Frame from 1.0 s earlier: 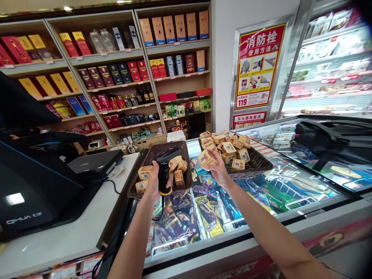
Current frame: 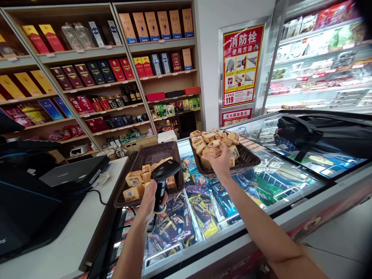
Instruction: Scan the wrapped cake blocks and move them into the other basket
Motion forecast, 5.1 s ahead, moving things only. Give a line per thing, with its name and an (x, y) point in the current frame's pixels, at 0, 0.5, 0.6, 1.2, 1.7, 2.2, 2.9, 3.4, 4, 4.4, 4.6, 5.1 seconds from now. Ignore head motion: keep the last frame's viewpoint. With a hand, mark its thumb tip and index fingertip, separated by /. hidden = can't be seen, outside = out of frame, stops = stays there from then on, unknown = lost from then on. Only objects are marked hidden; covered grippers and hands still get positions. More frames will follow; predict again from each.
black handheld barcode scanner: (163, 175) (145, 174) (139, 176) (138, 173) (186, 183) (198, 184) (137, 184) (124, 193) (188, 182) (189, 181) (174, 180) (131, 193)
wrapped cake block: (212, 153) (205, 163) (205, 163) (205, 163) hidden hidden hidden hidden hidden hidden hidden hidden
wrapped cake block: (172, 169) (172, 169) (171, 169) (177, 163) (219, 164) (228, 164) (208, 163) (208, 163) hidden hidden hidden hidden
wrapped cake block: hidden (155, 190) (155, 190) (155, 190) (155, 190) (155, 190) (155, 190) (152, 191) (210, 162) (227, 159) (240, 151) (239, 154)
left hand: (154, 179)/(167, 184) (134, 176)/(153, 178) (127, 177)/(148, 180) (127, 177)/(150, 180) (182, 188)/(185, 201) (196, 190)/(192, 203) (129, 186)/(143, 195) (109, 199)/(134, 198) (186, 187)/(190, 198) (189, 186)/(190, 198) (170, 185)/(176, 195) (119, 197)/(140, 202)
right hand: (206, 155)/(218, 143) (185, 167)/(184, 161) (168, 172)/(168, 165) (175, 171)/(177, 152) (228, 171)/(222, 151) (235, 170)/(235, 151) (179, 178)/(177, 171) (156, 191)/(154, 181) (209, 170)/(210, 156) (223, 165)/(229, 152) (237, 152)/(245, 146) (166, 183)/(170, 176)

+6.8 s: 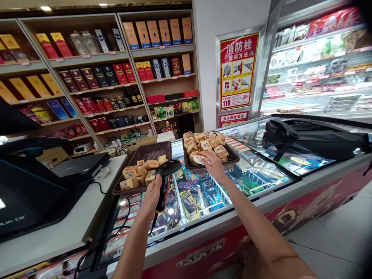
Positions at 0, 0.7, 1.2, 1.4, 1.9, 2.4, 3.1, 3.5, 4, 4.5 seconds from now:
black handheld barcode scanner: (166, 172) (119, 182) (143, 177) (159, 172) (172, 169) (155, 170) (123, 183) (139, 177) (174, 172) (174, 173)
wrapped cake block: hidden (161, 166) (170, 164) (181, 164) (208, 158) (213, 158) stops
wrapped cake block: hidden (150, 178) (150, 178) (150, 178) (150, 178) (150, 178) (151, 178) (171, 161) (196, 170) (196, 169)
left hand: (162, 174)/(169, 183) (108, 185)/(127, 191) (136, 178)/(149, 186) (154, 174)/(163, 182) (170, 170)/(173, 181) (151, 171)/(160, 179) (114, 186)/(131, 193) (132, 178)/(145, 185) (172, 174)/(175, 187) (172, 176)/(176, 187)
right hand: (202, 160)/(199, 153) (162, 169)/(162, 162) (171, 171)/(172, 159) (182, 170)/(183, 158) (208, 163)/(212, 152) (217, 160)/(213, 153) (150, 187)/(151, 172) (165, 169)/(173, 155) (197, 181)/(195, 162) (197, 180)/(197, 162)

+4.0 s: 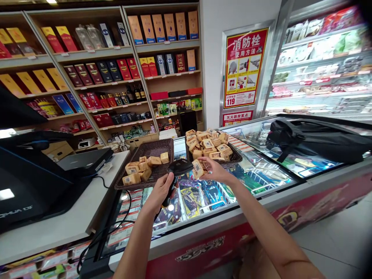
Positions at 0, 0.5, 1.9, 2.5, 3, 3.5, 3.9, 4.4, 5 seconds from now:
black handheld barcode scanner: (177, 170) (177, 171) (114, 183) (158, 170) (185, 166) (176, 165) (166, 167) (155, 169) (105, 185)
wrapped cake block: (198, 168) (198, 167) (192, 157) stops
wrapped cake block: hidden hidden (145, 163) (181, 158) (210, 152) (237, 151) (236, 153) (229, 152) (231, 153)
left hand: (174, 171)/(177, 184) (175, 173)/(178, 184) (104, 185)/(123, 191) (154, 174)/(161, 181) (183, 168)/(185, 181) (174, 167)/(178, 179) (163, 170)/(168, 179) (151, 171)/(160, 178) (97, 187)/(116, 195)
right hand: (199, 179)/(197, 160) (199, 178)/(199, 160) (139, 167)/(146, 161) (184, 158)/(186, 156) (218, 153)/(218, 151) (233, 154)/(243, 151) (231, 155)/(240, 152) (222, 151)/(226, 144) (132, 182)/(139, 179)

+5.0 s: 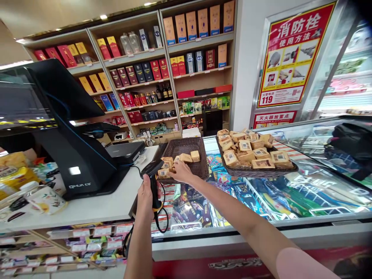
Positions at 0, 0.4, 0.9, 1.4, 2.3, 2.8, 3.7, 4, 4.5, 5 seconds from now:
black handheld barcode scanner: (152, 173) (161, 173) (207, 167) (208, 165) (157, 173) (149, 177) (219, 167) (214, 166) (199, 169) (158, 177)
wrapped cake block: (165, 173) (179, 166) (224, 159) (251, 149) (245, 159) (245, 159) hidden hidden hidden hidden
wrapped cake block: hidden hidden (168, 160) (168, 160) (168, 160) (169, 159) (238, 158) (248, 149) (247, 143) hidden
left hand: (147, 173)/(159, 183) (157, 174)/(168, 182) (206, 169)/(207, 180) (207, 166)/(208, 178) (153, 175)/(164, 180) (145, 178)/(157, 184) (220, 171)/(218, 183) (214, 169)/(213, 182) (198, 170)/(201, 183) (155, 177)/(167, 184)
right hand: (168, 173)/(172, 171) (179, 166)/(184, 164) (225, 159)/(229, 159) (249, 149)/(254, 146) (187, 163)/(186, 161) (173, 161)/(173, 156) (240, 160)/(242, 158) (247, 150)/(250, 150) (238, 141)/(239, 143) (189, 163)/(184, 157)

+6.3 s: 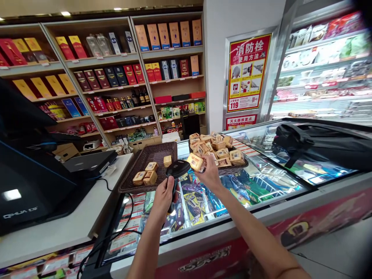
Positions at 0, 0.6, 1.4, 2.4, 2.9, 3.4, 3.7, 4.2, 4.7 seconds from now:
black handheld barcode scanner: (176, 171) (175, 163) (115, 183) (179, 168) (177, 167) (171, 169) (144, 176) (112, 187) (119, 186)
wrapped cake block: (196, 162) (218, 150) (220, 152) (220, 152) hidden hidden hidden hidden hidden
wrapped cake block: (150, 178) (150, 178) (153, 178) (197, 164) (234, 144) (228, 147) hidden hidden hidden
left hand: (173, 175)/(176, 188) (173, 166)/(176, 177) (112, 181)/(122, 190) (177, 172)/(176, 183) (176, 171)/(176, 181) (169, 172)/(171, 181) (141, 176)/(147, 186) (107, 189)/(120, 201) (114, 187)/(126, 194)
right hand: (198, 169)/(200, 159) (216, 151)/(225, 149) (151, 186)/(149, 173) (198, 176)/(195, 156) (227, 150)/(239, 138) (228, 151)/(225, 144) (192, 155)/(188, 150) (136, 187)/(138, 178) (143, 183)/(143, 173)

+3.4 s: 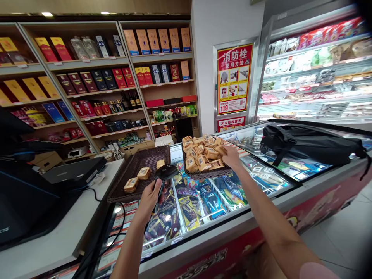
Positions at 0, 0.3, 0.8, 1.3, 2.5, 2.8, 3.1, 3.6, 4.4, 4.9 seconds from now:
black handheld barcode scanner: (164, 175) (136, 184) (101, 198) (108, 196) (153, 181) (153, 181) (148, 181) (129, 181) (131, 183) (159, 181)
wrapped cake block: (131, 185) (131, 185) (129, 188) (137, 184) (175, 171) (187, 162) (203, 143) hidden hidden hidden
wrapped cake block: (160, 164) (160, 164) (160, 164) (160, 164) (160, 164) (160, 164) (160, 164) (160, 164) (159, 166) (182, 166)
left hand: (162, 178)/(165, 187) (132, 184)/(140, 194) (95, 201)/(109, 213) (103, 198)/(116, 205) (152, 187)/(156, 196) (152, 185)/(157, 193) (146, 185)/(152, 193) (125, 182)/(137, 188) (126, 184)/(140, 188) (155, 183)/(163, 192)
right hand: (221, 154)/(218, 146) (185, 159)/(182, 155) (127, 196)/(130, 186) (136, 191)/(136, 180) (178, 179)/(178, 168) (188, 168)/(192, 160) (200, 146)/(204, 142) (166, 161)/(168, 158) (159, 174)/(156, 166) (182, 177)/(181, 160)

